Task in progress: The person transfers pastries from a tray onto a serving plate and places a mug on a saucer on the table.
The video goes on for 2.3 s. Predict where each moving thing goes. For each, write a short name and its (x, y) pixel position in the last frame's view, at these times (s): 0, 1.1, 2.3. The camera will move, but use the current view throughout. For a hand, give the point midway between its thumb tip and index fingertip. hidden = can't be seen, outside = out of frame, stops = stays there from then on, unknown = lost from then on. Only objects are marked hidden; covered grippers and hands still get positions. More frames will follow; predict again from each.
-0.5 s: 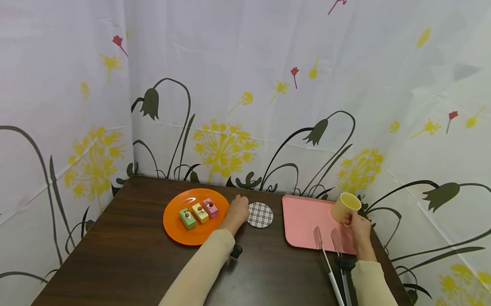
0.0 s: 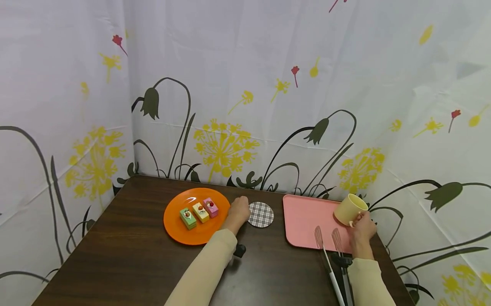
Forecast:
yellow mug: (350, 210) (331, 196) (269, 204)
right hand: (349, 212) (336, 203) (275, 205)

